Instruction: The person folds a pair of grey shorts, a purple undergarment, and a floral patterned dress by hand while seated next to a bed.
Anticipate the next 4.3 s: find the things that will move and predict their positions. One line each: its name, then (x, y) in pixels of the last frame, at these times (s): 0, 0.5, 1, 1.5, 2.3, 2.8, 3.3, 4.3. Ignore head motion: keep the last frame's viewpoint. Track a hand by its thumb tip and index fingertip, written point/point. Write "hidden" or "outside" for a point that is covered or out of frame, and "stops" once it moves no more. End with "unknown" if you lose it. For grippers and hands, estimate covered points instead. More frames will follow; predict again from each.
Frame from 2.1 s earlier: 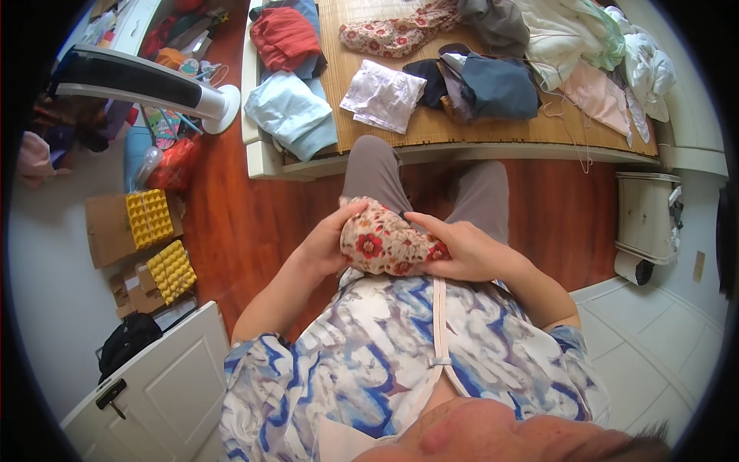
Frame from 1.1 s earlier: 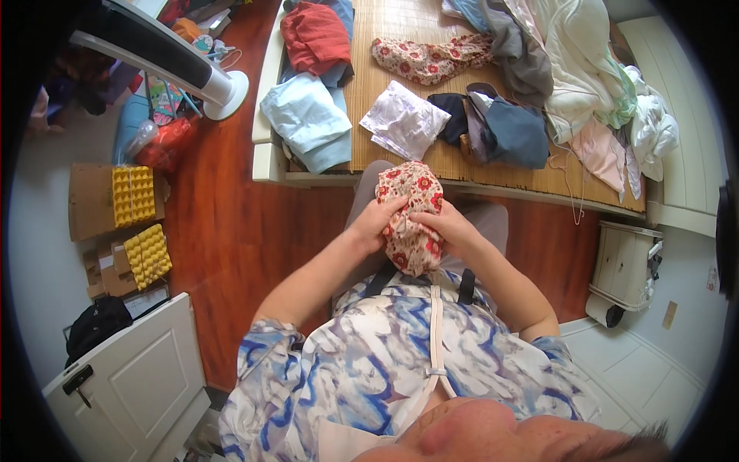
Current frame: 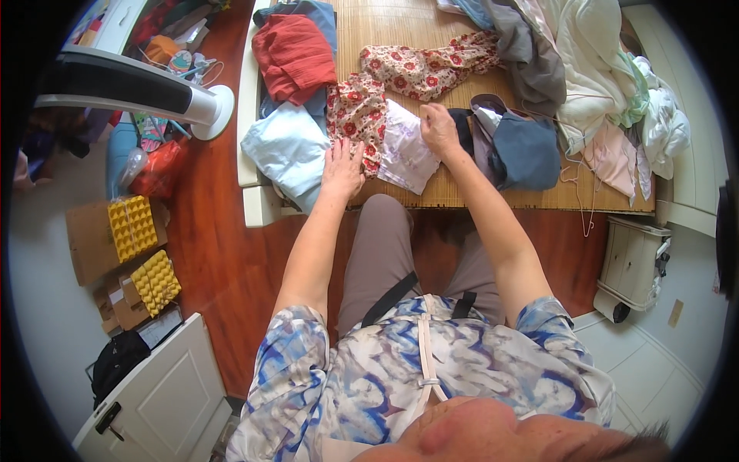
red floral pants with elastic waistband: (427, 68) (430, 68) (446, 82) (532, 181) (428, 256) (457, 287) (447, 356) (367, 333)
left hand: (361, 176)/(360, 141) (363, 177)/(362, 142) (361, 176)/(359, 141) (400, 154)/(434, 168) (407, 233)/(425, 211) (430, 305)/(443, 289) (424, 314)/(437, 288) (289, 278)/(258, 255)
right hand: (420, 117)/(420, 107) (426, 102)/(422, 98) (463, 87)/(459, 87) (539, 198)/(526, 158) (445, 264)/(431, 249) (469, 256)/(464, 237) (466, 338)/(453, 330) (467, 286)/(460, 266)

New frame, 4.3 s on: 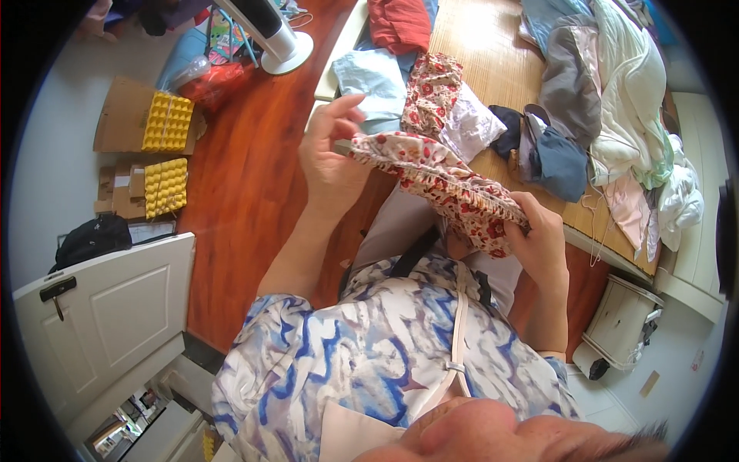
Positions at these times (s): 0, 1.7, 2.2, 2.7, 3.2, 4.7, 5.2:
red floral pants with elastic waistband: (445, 185) (436, 219) (455, 221) (458, 213) (453, 209) (475, 214) (467, 224)
left hand: (377, 133)/(360, 103) (426, 187)/(437, 163) (435, 212)/(441, 188) (429, 220)/(466, 183) (443, 189)/(450, 169) (456, 244)/(482, 182) (450, 229)/(479, 202)
right hand: (510, 221)/(510, 196) (455, 243)/(447, 219) (472, 215)/(459, 209) (489, 208)/(486, 185) (465, 242)/(473, 196) (499, 205)/(502, 176) (482, 215)/(496, 176)

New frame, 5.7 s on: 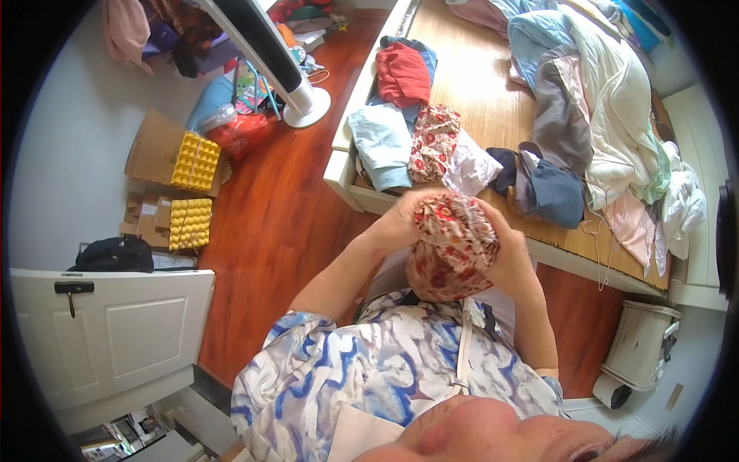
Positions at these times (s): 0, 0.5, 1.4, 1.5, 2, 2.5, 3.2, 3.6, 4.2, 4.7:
red floral pants with elastic waistband: (451, 245) (456, 258) (453, 254) (439, 247) (443, 212) (518, 222) (506, 241) (520, 248) (524, 277) (537, 269)
left hand: (452, 225)/(460, 197) (438, 209)/(436, 171) (427, 240)/(450, 228) (415, 206)/(454, 197) (403, 177)/(440, 176) (349, 129)/(379, 123) (559, 211)/(553, 200) (513, 231)/(502, 225) (455, 331)/(454, 315) (452, 283)/(460, 276)
right hand: (467, 251)/(474, 200) (474, 290)/(463, 231) (480, 232)/(476, 204) (465, 232)/(461, 210) (495, 213)/(486, 206) (657, 286)/(674, 288) (561, 223)/(587, 188) (558, 248)/(572, 247) (590, 259)/(598, 277) (587, 273)/(592, 293)

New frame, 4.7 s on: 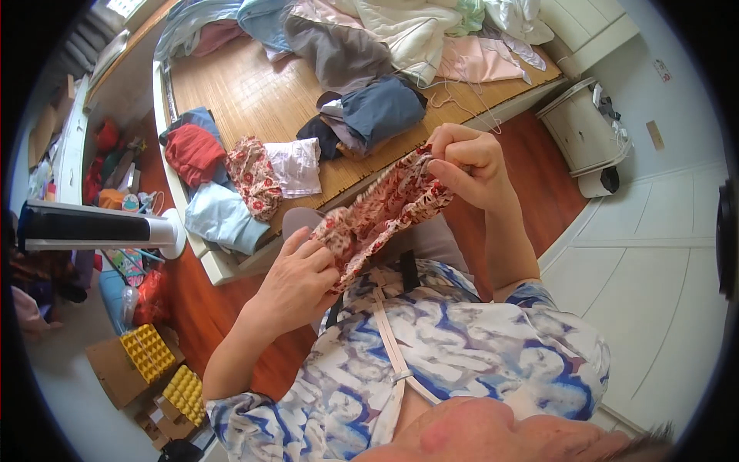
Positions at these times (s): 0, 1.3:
red floral pants with elastic waistband: (381, 214) (319, 176)
left hand: (333, 291)/(331, 282) (213, 180)/(219, 165)
right hand: (429, 167)/(458, 175) (420, 99)/(419, 89)

